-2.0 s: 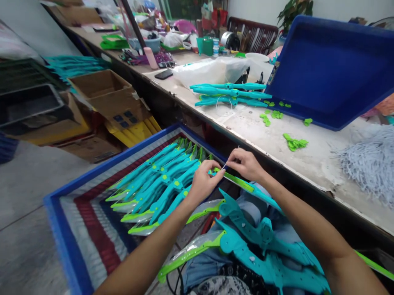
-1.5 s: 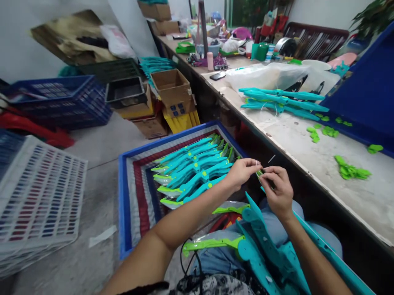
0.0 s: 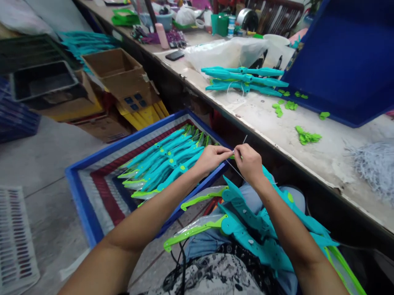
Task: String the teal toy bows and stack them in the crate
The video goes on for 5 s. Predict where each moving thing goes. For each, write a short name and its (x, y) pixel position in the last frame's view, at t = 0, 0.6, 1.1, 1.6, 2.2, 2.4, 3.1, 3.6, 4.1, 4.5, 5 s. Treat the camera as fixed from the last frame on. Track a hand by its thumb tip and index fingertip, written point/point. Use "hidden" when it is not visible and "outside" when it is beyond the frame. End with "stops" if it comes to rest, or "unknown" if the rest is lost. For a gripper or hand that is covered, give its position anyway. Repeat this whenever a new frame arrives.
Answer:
teal toy bow with green tips: (289, 200) (301, 198) (217, 167) (185, 178) stops
teal toy bow with green tips: (265, 224) (265, 224) (265, 224) (264, 221) (274, 199) (278, 198) (278, 198) (279, 198) (280, 200) (281, 201) (283, 200)
small green plastic cap: hidden hidden hidden hidden hidden hidden hidden (322, 159) (334, 178) (331, 178) (286, 201)
white bowstring: (237, 171) (277, 172) (214, 138) (163, 172) hidden hidden hidden hidden hidden hidden hidden
left hand: (234, 153)/(235, 156) (267, 173)/(274, 167) (212, 170)/(212, 155) (181, 180)/(177, 177) (195, 165)/(192, 161) (246, 223)/(249, 209) (265, 208)/(270, 201) (275, 204)/(276, 188) (278, 205)/(279, 187) (281, 201)/(280, 194) (292, 196)/(283, 198)
right hand: (235, 149)/(233, 153) (298, 206)/(292, 193) (303, 188)/(308, 174) (257, 227)/(260, 205) (272, 206)/(274, 185) (297, 164)/(295, 158) (322, 158)/(326, 148) (319, 160)/(315, 157) (336, 176)/(332, 171) (328, 178)/(322, 174) (281, 207)/(277, 202)

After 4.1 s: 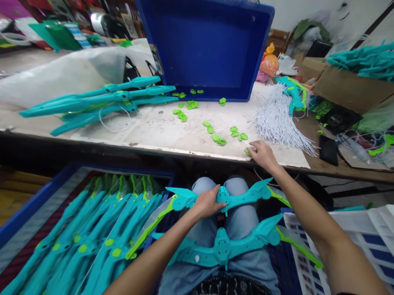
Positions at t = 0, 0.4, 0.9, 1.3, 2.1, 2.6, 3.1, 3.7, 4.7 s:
teal toy bow with green tips: (222, 247) (222, 247) (222, 247) (222, 247) (222, 247) (223, 246) (225, 236) (222, 240) (224, 250)
small green plastic cap: (247, 152) (245, 153) (223, 200) stops
small green plastic cap: (244, 137) (244, 137) (244, 137) (244, 137) (245, 135) (254, 145) (253, 155) (223, 239) (224, 247)
left hand: (224, 204)/(220, 185) (223, 201)/(223, 190) (227, 190)/(225, 195) (230, 195)/(225, 196) (220, 213)/(222, 209) (221, 244)/(221, 227) (226, 230)/(225, 229) (227, 230)/(226, 232) (224, 242)/(226, 225)
right hand: (249, 148)/(247, 145) (245, 154)/(242, 152) (224, 208)/(220, 204) (223, 203)/(223, 183) (246, 136)/(245, 132) (258, 147)/(254, 143) (250, 161)/(249, 155) (224, 247)/(219, 237) (241, 138)/(240, 138)

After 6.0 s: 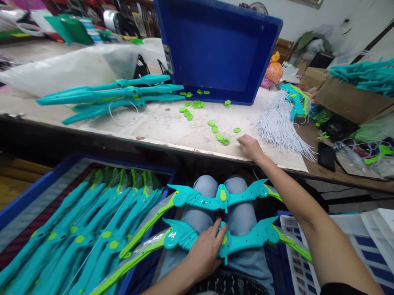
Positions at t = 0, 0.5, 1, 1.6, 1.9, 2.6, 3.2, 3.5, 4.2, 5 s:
teal toy bow with green tips: (225, 241) (226, 244) (225, 249) (226, 243) (226, 245) (222, 251) stops
small green plastic cap: (240, 143) (250, 150) (228, 246) (226, 255) (226, 262) (221, 249) stops
small green plastic cap: hidden hidden hidden hidden hidden (238, 137) (246, 150) (244, 158) (226, 199) (223, 194)
left hand: (215, 263)/(226, 226) (228, 252)/(221, 248) (230, 234)/(223, 244) (230, 249)/(223, 242) (230, 255)/(226, 243) (219, 213)/(221, 197) (224, 213)/(226, 183) (222, 204)/(225, 192) (228, 193)/(226, 190) (216, 206)/(228, 201)
right hand: (240, 144)/(235, 142) (245, 154)/(243, 153) (232, 253)/(225, 243) (224, 256)/(227, 234) (228, 250)/(227, 232) (235, 139)/(234, 134) (246, 152)/(243, 148) (243, 162)/(242, 156) (227, 202)/(223, 198) (283, 148)/(281, 148)

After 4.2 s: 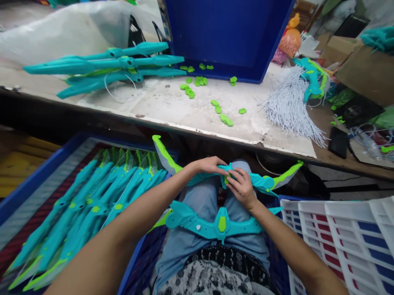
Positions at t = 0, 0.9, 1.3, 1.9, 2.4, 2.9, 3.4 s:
teal toy bow with green tips: (228, 175) (224, 179) (219, 176) (214, 176) stops
white bowstring: hidden hidden (307, 131) (299, 175) (291, 175) stops
white bowstring: hidden hidden (315, 131) (314, 178) (302, 178) stops
left hand: (230, 175)/(228, 172) (218, 187)/(230, 183) (209, 185)/(225, 181) (269, 200)/(270, 200) (286, 199)/(286, 201) (298, 204)/(295, 205) (293, 202)/(292, 204)
right hand: (228, 184)/(225, 180) (291, 132)/(289, 133) (290, 134)/(295, 135) (311, 202)/(310, 204) (305, 203)/(300, 202) (302, 204)/(300, 203) (299, 203)/(298, 202)

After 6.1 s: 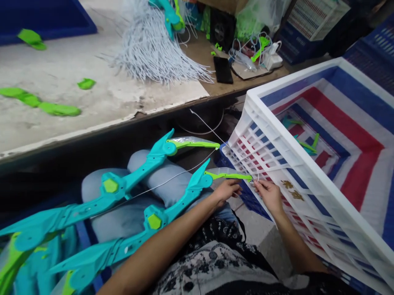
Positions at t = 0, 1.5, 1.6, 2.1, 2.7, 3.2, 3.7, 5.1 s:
teal toy bow with green tips: (155, 221) (155, 221) (155, 221) (161, 205) (158, 213) (157, 213) (140, 233) (39, 282)
white bowstring: (222, 139) hidden (152, 249) outside hidden hidden hidden hidden
right hand: (254, 180)/(252, 181) (238, 178)/(235, 168) (215, 181)/(209, 174) (121, 258)/(84, 265) (102, 260)/(99, 243) (96, 266)/(93, 248) (108, 259)/(98, 247) unknown

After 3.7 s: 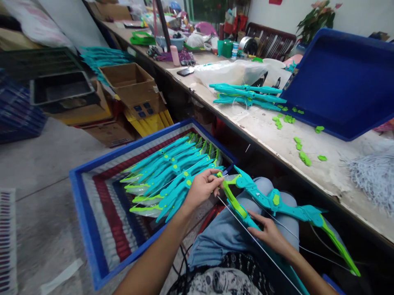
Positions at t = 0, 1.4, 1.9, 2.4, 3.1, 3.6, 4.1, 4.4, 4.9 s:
teal toy bow with green tips: (274, 250) (260, 215) (263, 224) (267, 236) (252, 223) (270, 252) stops
white bowstring: (311, 250) (311, 250) (311, 250) (311, 250) (311, 250) (322, 259) (316, 260) (336, 260) (282, 198)
white bowstring: (262, 248) (235, 174) (275, 247) (272, 236) (231, 253) (262, 293) stops
left hand: (227, 177)/(222, 173) (234, 169)/(226, 167) (232, 174)/(227, 176) (230, 170)/(228, 170) (211, 207)/(212, 208) (209, 207)/(206, 204) (261, 205)/(260, 204) (269, 208)/(266, 209) (234, 163)/(230, 167)
right hand: (248, 228)/(244, 211) (225, 182)/(221, 184) (229, 172)/(222, 170) (230, 169)/(225, 170) (215, 199)/(214, 205) (279, 223)/(277, 224) (274, 232)/(272, 236) (261, 202)/(260, 192) (267, 192)/(259, 184)

